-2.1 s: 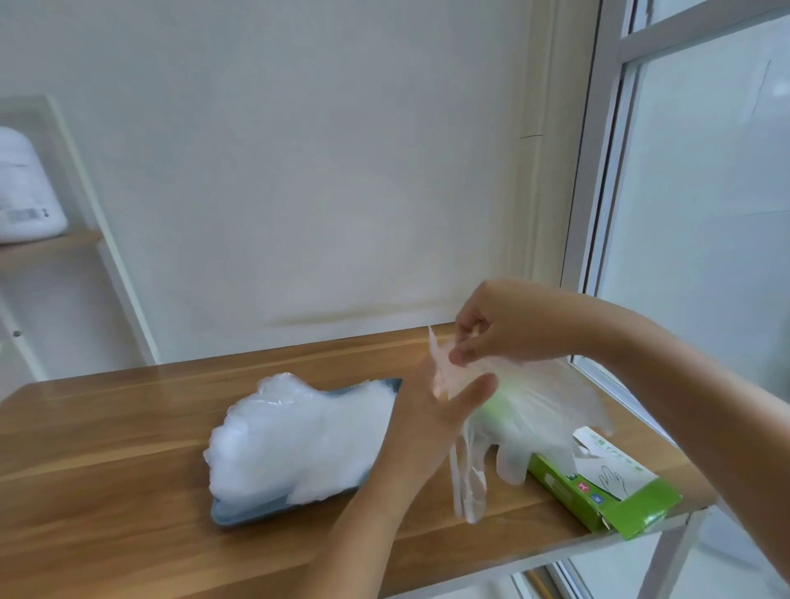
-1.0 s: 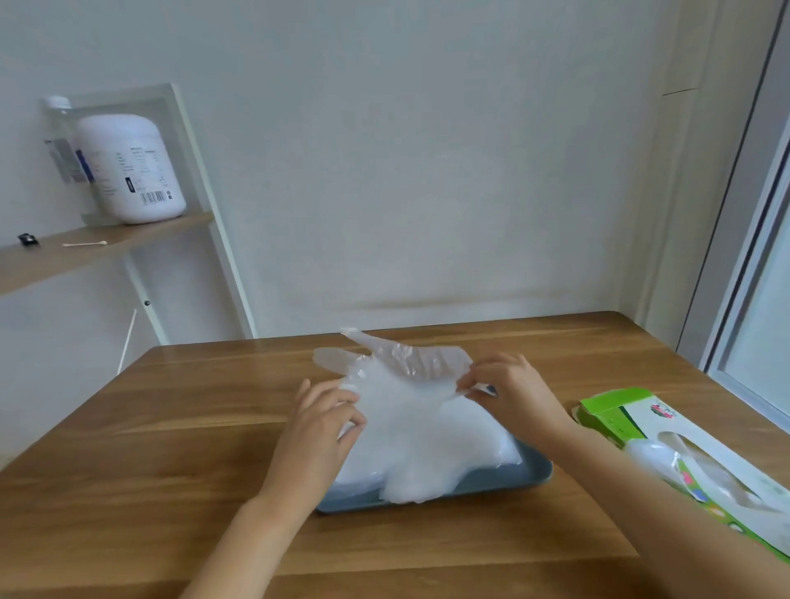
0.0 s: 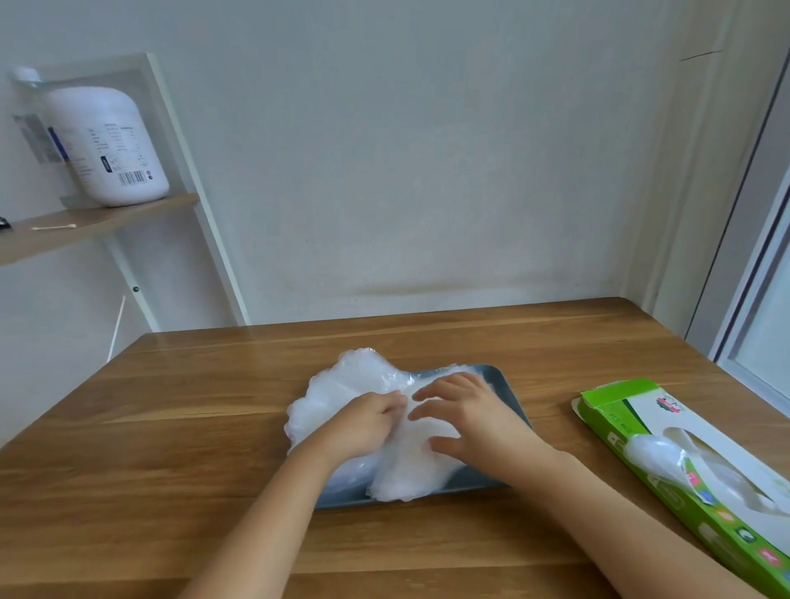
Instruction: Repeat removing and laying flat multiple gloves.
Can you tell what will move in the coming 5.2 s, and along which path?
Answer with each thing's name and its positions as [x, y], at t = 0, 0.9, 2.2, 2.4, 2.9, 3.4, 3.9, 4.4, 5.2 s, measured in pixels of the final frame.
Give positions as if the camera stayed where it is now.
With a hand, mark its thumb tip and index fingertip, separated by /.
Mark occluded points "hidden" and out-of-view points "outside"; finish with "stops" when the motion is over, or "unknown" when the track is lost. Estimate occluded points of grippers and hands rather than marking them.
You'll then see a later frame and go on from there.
clear plastic glove: hidden hidden hidden [703, 449] [724, 446] outside [686, 442] [497, 482] [368, 309]
green and white glove box: [691, 469] [691, 469] [712, 488] [702, 484] [714, 489] [747, 496] [669, 455] stops
left hand: [402, 403]/[415, 399] [404, 472]/[363, 394] [657, 424]/[656, 414] [733, 483]/[672, 438] [745, 495]/[691, 440] [691, 436]/[661, 397] [706, 406]/[649, 353] [483, 443]/[425, 437] [329, 299]/[323, 308]
right hand: [421, 441]/[406, 416] [432, 460]/[440, 388] [692, 429]/[689, 453] [727, 396]/[722, 410] [735, 416]/[744, 444] [781, 257]/outside [628, 325]/[674, 353] [511, 411]/[524, 399] [427, 292]/[421, 290]

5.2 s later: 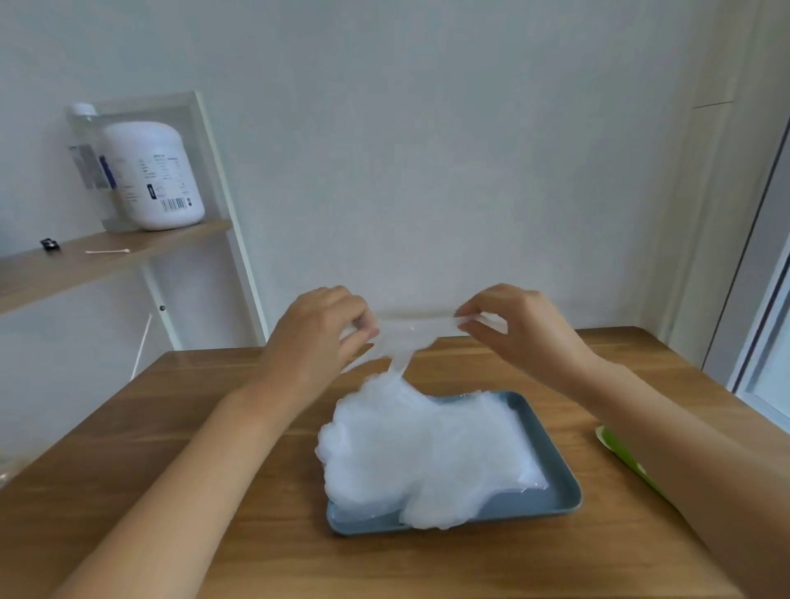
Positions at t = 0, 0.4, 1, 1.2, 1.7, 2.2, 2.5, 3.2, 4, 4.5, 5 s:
clear plastic glove: [407, 337] [432, 444] [438, 453] [436, 453] [432, 454] [446, 448] [432, 450] [442, 449] [456, 450] [451, 441] [431, 444]
left hand: [370, 326]/[366, 335] [403, 439]/[407, 443] [403, 421]/[376, 459] [412, 421]/[399, 451] [436, 446]/[391, 453] [442, 489]/[397, 413] [445, 472]/[389, 429] [431, 452]/[403, 411] [458, 416]/[442, 378] [449, 432]/[430, 394] [441, 480]/[416, 407]
right hand: [463, 322]/[457, 320] [485, 424]/[458, 416] [490, 431]/[461, 413] [461, 427]/[427, 399] [451, 444]/[445, 444] [543, 414]/[521, 418] [442, 435]/[431, 407] [477, 428]/[467, 406] [451, 398]/[459, 407] [460, 406]/[466, 409] [435, 445]/[437, 408]

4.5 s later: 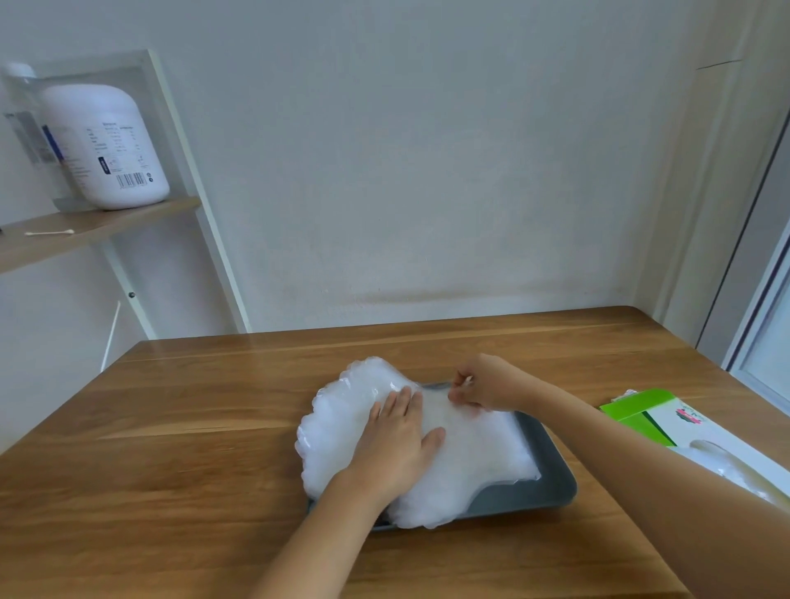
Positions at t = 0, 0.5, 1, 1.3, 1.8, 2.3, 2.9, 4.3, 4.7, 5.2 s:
clear plastic glove: [438, 435] [415, 438] [432, 458] stops
clear plastic glove: hidden hidden hidden hidden hidden hidden hidden [743, 503] [742, 481] [732, 461]
green and white glove box: [704, 448] [704, 448] [704, 448] [704, 448] [753, 506] [765, 502] [767, 507] [735, 529] [741, 525] [706, 505]
left hand: [437, 422]/[418, 381] [429, 471]/[403, 396] [452, 453]/[400, 388] [629, 447]/[606, 387] [660, 448]/[674, 421] [667, 464]/[685, 443] [716, 482]/[717, 445] [728, 467]/[719, 473] [697, 452]/[696, 467] [724, 477]/[707, 459]
right hand: [449, 393]/[455, 396] [422, 435]/[425, 396] [507, 426]/[502, 403] [696, 440]/[702, 428] [704, 465]/[704, 465] [697, 459]/[747, 501] [702, 456]/[722, 469] [716, 498]/[733, 479] [770, 422]/[766, 440] [758, 457]/[762, 489]

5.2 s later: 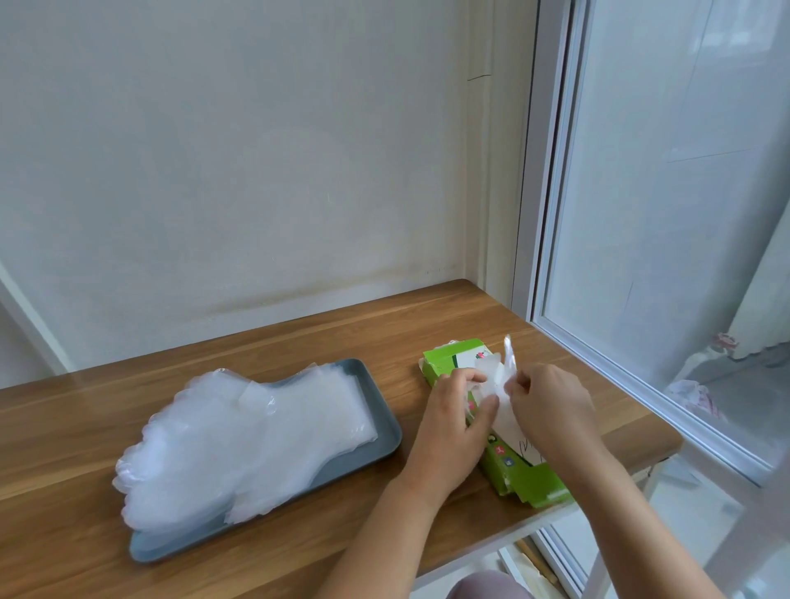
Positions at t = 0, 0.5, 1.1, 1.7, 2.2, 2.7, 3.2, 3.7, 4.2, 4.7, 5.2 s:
clear plastic glove: [504, 383] [519, 340] [513, 447] [257, 400] [207, 402] [239, 440] [240, 439] [246, 440] stops
left hand: [497, 396]/[490, 386] [499, 411]/[493, 419] [451, 370]/[458, 356] [215, 391]/[213, 384] [164, 404]/[165, 392] [214, 503]/[217, 502] [242, 402]/[260, 395] [278, 459]/[250, 399] [278, 446]/[226, 413] [410, 379]/[405, 354] [520, 412]/[463, 366]
right hand: [519, 375]/[520, 398] [556, 286]/[541, 305] [393, 293]/[414, 346] [292, 324]/[292, 319] [292, 344]/[295, 341] [290, 433]/[274, 399] [250, 516]/[227, 480] [254, 428]/[249, 398] [321, 393]/[338, 372] [499, 375]/[493, 334] [471, 373]/[489, 389]

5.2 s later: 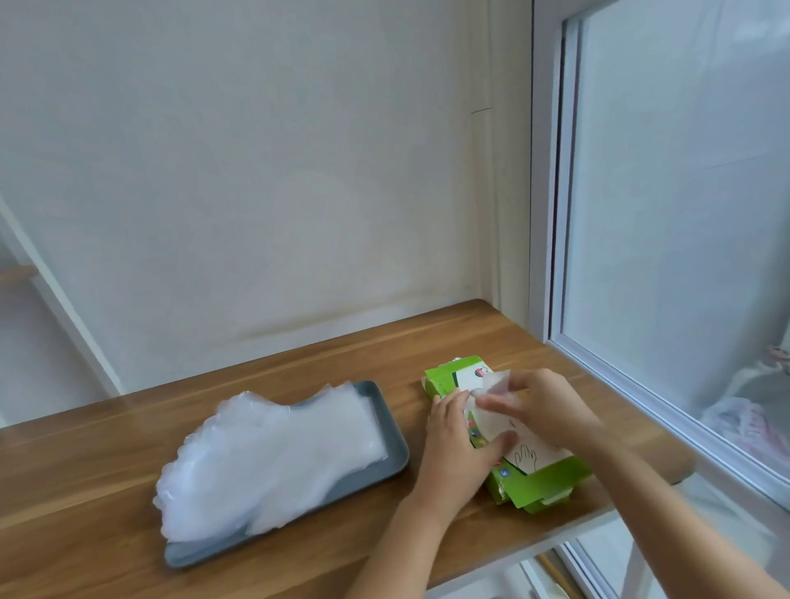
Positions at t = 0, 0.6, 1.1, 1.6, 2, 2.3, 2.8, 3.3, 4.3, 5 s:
clear plastic glove: [494, 395] [498, 371] [508, 481] [367, 485] [235, 390] [191, 367] [264, 455] [270, 458] [271, 457] [260, 460]
left hand: [522, 433]/[470, 387] [535, 449]/[484, 391] [401, 361]/[422, 356] [362, 437]/[369, 432] [221, 359]/[215, 365] [176, 364]/[174, 364] [218, 495]/[240, 476] [251, 404]/[272, 381] [267, 488]/[278, 417] [278, 383]/[282, 375]
right hand: [474, 394]/[493, 409] [486, 320]/[481, 338] [433, 383]/[435, 396] [330, 392]/[327, 382] [295, 332]/[296, 339] [283, 326]/[278, 325] [322, 430]/[303, 427] [329, 447]/[314, 443] [292, 455]/[282, 427] [371, 384]/[361, 367]

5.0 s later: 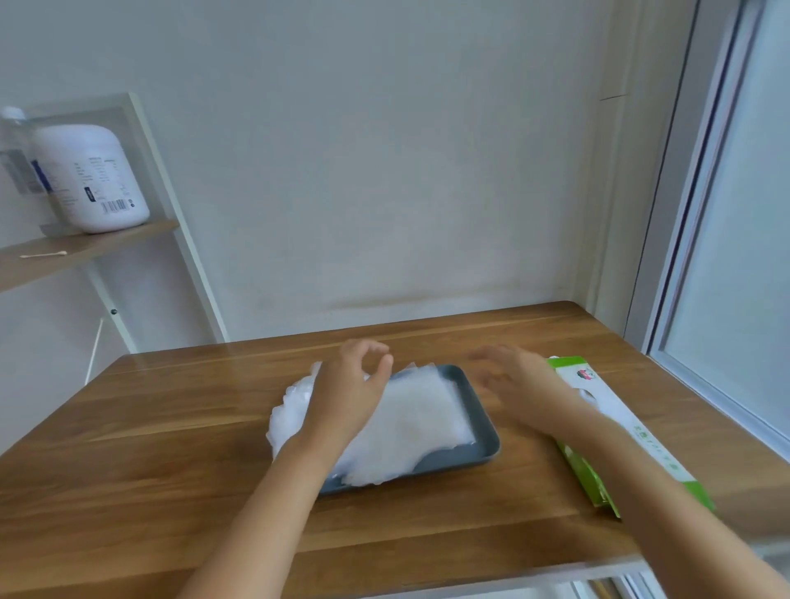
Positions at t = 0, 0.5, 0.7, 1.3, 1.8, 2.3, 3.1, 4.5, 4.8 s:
clear plastic glove: hidden [568, 399] [563, 405] [601, 400] [595, 407] [626, 374] [513, 438] [361, 420] [379, 421]
green and white glove box: [617, 430] [593, 437] [592, 440] [604, 439] [585, 438] [607, 444] [613, 440] stops
left hand: [389, 352]/[391, 345] [592, 434]/[530, 363] [608, 437]/[525, 363] [594, 432]/[550, 373] [603, 441]/[586, 395] [553, 406]/[559, 372] [477, 421]/[462, 421] [272, 398]/[306, 373] [372, 378]/[383, 360]
right hand: [474, 368]/[463, 351] [543, 411]/[570, 388] [568, 393]/[570, 396] [596, 338]/[600, 359] [601, 384]/[606, 408] [594, 298]/[597, 323] [491, 403]/[470, 371] [415, 419]/[392, 414] [425, 422]/[389, 424]

